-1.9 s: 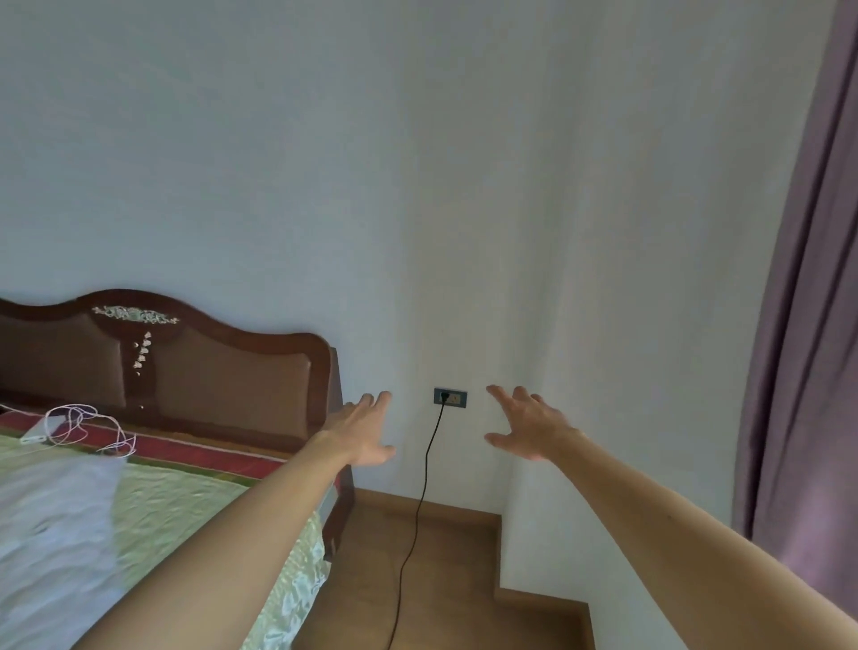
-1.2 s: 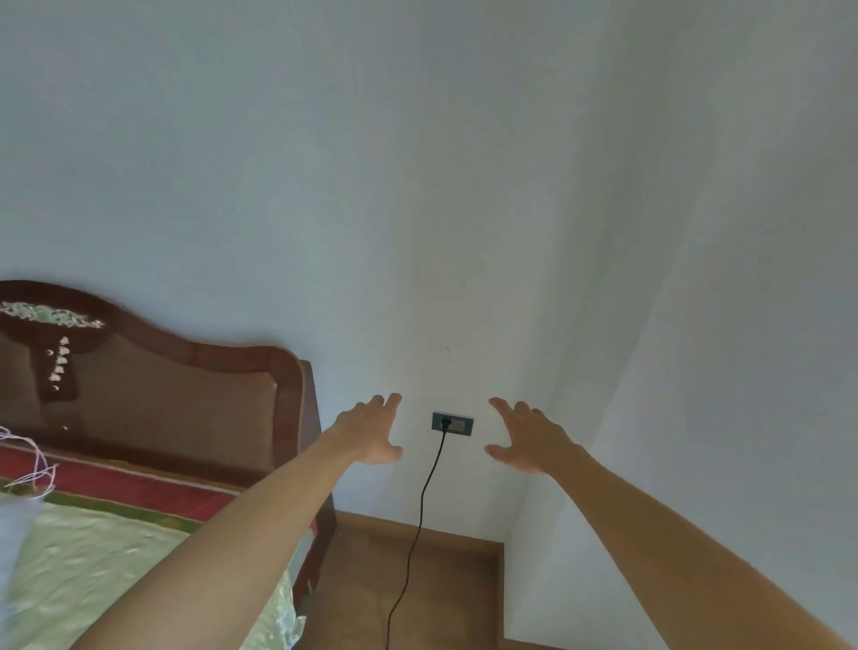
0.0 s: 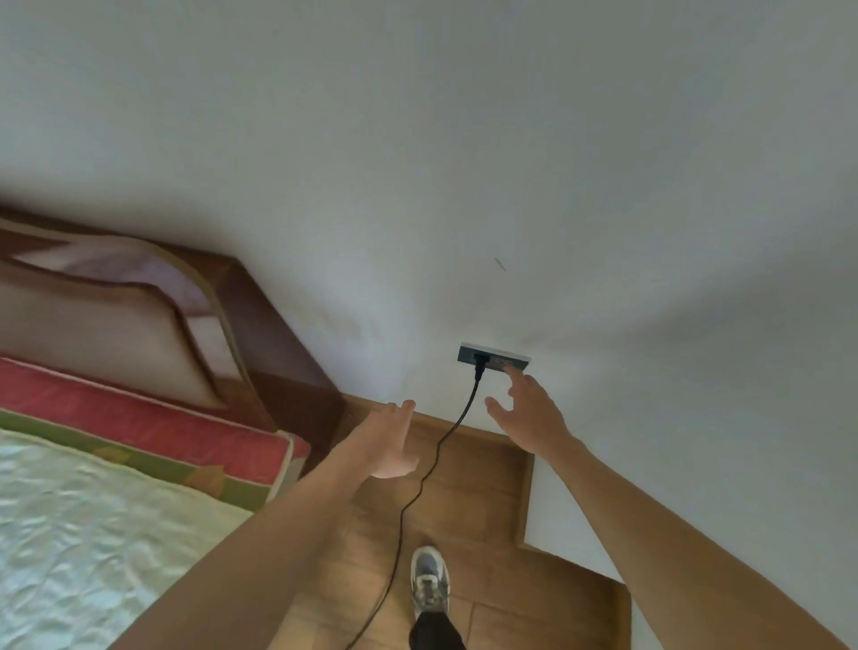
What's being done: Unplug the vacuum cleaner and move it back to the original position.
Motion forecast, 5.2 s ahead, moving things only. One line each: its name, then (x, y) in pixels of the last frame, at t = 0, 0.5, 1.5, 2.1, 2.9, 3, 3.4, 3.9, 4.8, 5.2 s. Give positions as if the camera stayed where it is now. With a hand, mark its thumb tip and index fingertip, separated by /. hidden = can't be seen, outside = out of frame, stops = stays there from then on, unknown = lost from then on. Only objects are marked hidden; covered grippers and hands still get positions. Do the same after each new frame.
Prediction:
black power plug with cord: (480, 363) (480, 363) (481, 363) (481, 364) (344, 490) (291, 506) outside hidden hidden hidden
left hand: (416, 456)/(413, 399) (464, 462)/(458, 425) (469, 478)/(475, 452) (470, 488)/(474, 452) outside/(349, 647) outside outside outside unknown
right hand: (487, 396)/(503, 366) (468, 372)/(476, 374) (472, 369)/(482, 374) (476, 370)/(482, 373) (336, 498)/(345, 499) (279, 516)/(295, 512) outside unknown

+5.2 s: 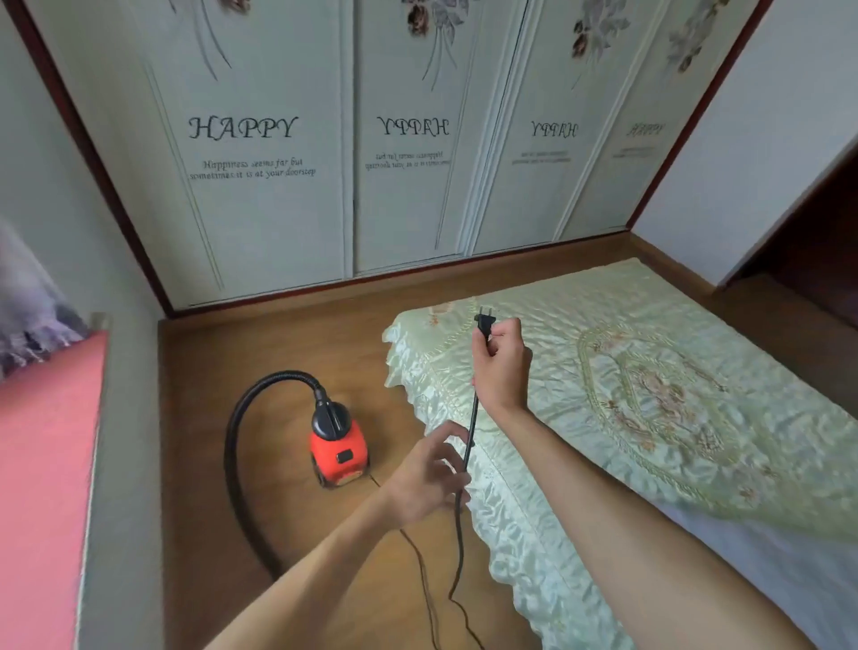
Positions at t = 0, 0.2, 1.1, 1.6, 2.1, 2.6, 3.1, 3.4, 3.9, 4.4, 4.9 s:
black power plug with cord: (484, 324) (412, 304) (327, 258) (328, 250) (305, 270) (297, 296) (313, 334) (325, 352) (326, 380) (323, 393) (322, 398)
left hand: (463, 477)/(468, 450) (402, 452)/(402, 426) (345, 360)/(342, 340) (350, 336)/(348, 319) (319, 350)/(318, 334) (310, 369)/(308, 356) (331, 395)/(329, 379) (346, 409)/(344, 391) (346, 431)/(345, 419) (342, 444)/(340, 434) (341, 446)/(335, 443)
right hand: (478, 333)/(491, 341) (407, 313)/(419, 319) (326, 264)/(335, 267) (327, 254)/(334, 256) (305, 274)/(313, 276) (297, 300)/(303, 300) (313, 337)/(318, 337) (325, 354)/(329, 355) (325, 380)/(329, 383) (322, 395)/(326, 396) (320, 401)/(324, 400)

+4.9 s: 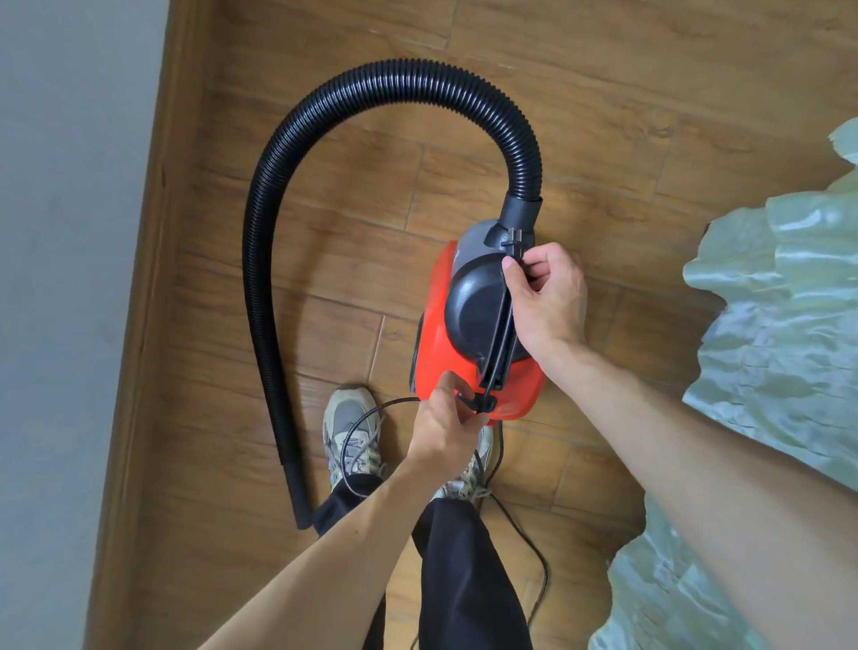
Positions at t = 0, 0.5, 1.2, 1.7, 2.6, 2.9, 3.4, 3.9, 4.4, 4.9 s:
black power plug with cord: (516, 253) (514, 280) (519, 287) (521, 276) hidden hidden hidden hidden hidden hidden
red vacuum cleaner with black hose: (480, 326) (480, 326) (496, 328) (496, 330) outside hidden hidden hidden hidden hidden
left hand: (477, 413)/(469, 398) (464, 388)/(419, 354) (289, 294)/(224, 252) (260, 267)/(242, 258) unknown
right hand: (507, 259)/(519, 266) (503, 279)/(528, 274) (467, 310)/(524, 296) (499, 303)/(523, 287) unknown

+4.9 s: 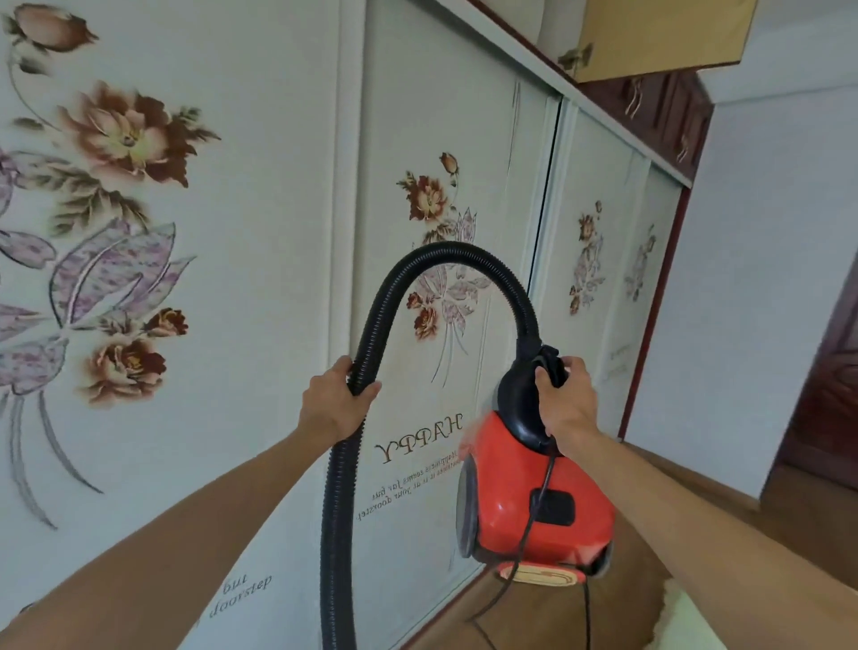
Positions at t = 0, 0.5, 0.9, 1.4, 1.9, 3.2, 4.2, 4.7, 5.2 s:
black power plug with cord: (551, 358) (572, 351) (591, 353) (637, 349) (667, 359) (728, 346) (713, 339) (720, 347) (724, 356)
red vacuum cleaner with black hose: (536, 473) (552, 446) (565, 426) (612, 408) (639, 401) (709, 376) (694, 362) (702, 365) (709, 370)
left hand: (377, 379)/(356, 377) (425, 354)/(409, 352) (470, 344)/(456, 344) (535, 340)/(523, 340) (580, 340)/(571, 338) (655, 340)/(647, 338) (658, 338)/(653, 337) (668, 342)/(663, 341) (677, 348)/(671, 347)
right hand: (541, 367)/(555, 362) (561, 356)/(576, 357) (581, 356)/(593, 358) (631, 352)/(642, 354) (659, 359)/(671, 361) (723, 348)/(731, 348) (708, 341)/(714, 341) (715, 347)/(721, 349) (719, 356)/(727, 358)

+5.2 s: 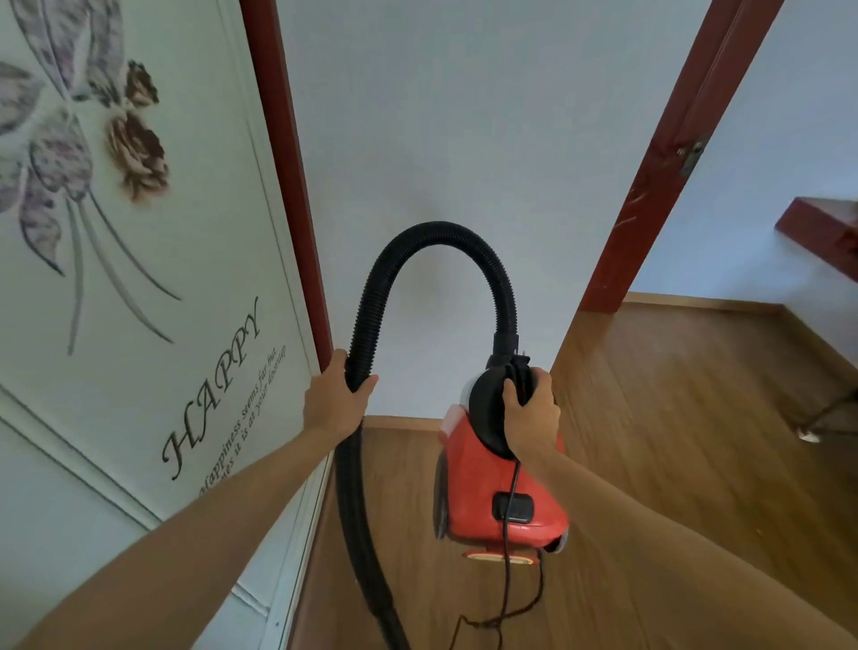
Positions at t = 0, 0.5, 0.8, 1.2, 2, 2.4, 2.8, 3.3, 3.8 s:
black power plug with cord: (520, 367) (504, 363) (491, 358) (478, 385) (464, 421) (458, 431) (456, 432) (452, 437) (456, 441)
red vacuum cleaner with black hose: (499, 464) (489, 435) (474, 417) (463, 430) (455, 449) (453, 458) (451, 459) (447, 464) (446, 466)
left hand: (376, 373)/(356, 367) (389, 361)/(373, 360) (389, 354)/(376, 353) (392, 382)/(382, 377) (402, 436)/(397, 436) (401, 451)/(396, 450) (398, 460)/(390, 457) (393, 462)/(387, 461) (391, 463)/(384, 459)
right hand: (512, 379)/(528, 367) (499, 372)/(512, 363) (484, 366)/(499, 358) (471, 390)/(483, 383) (458, 426)/(465, 419) (454, 437)/(462, 431) (453, 438)/(460, 432) (449, 445)/(456, 437) (452, 450)/(461, 441)

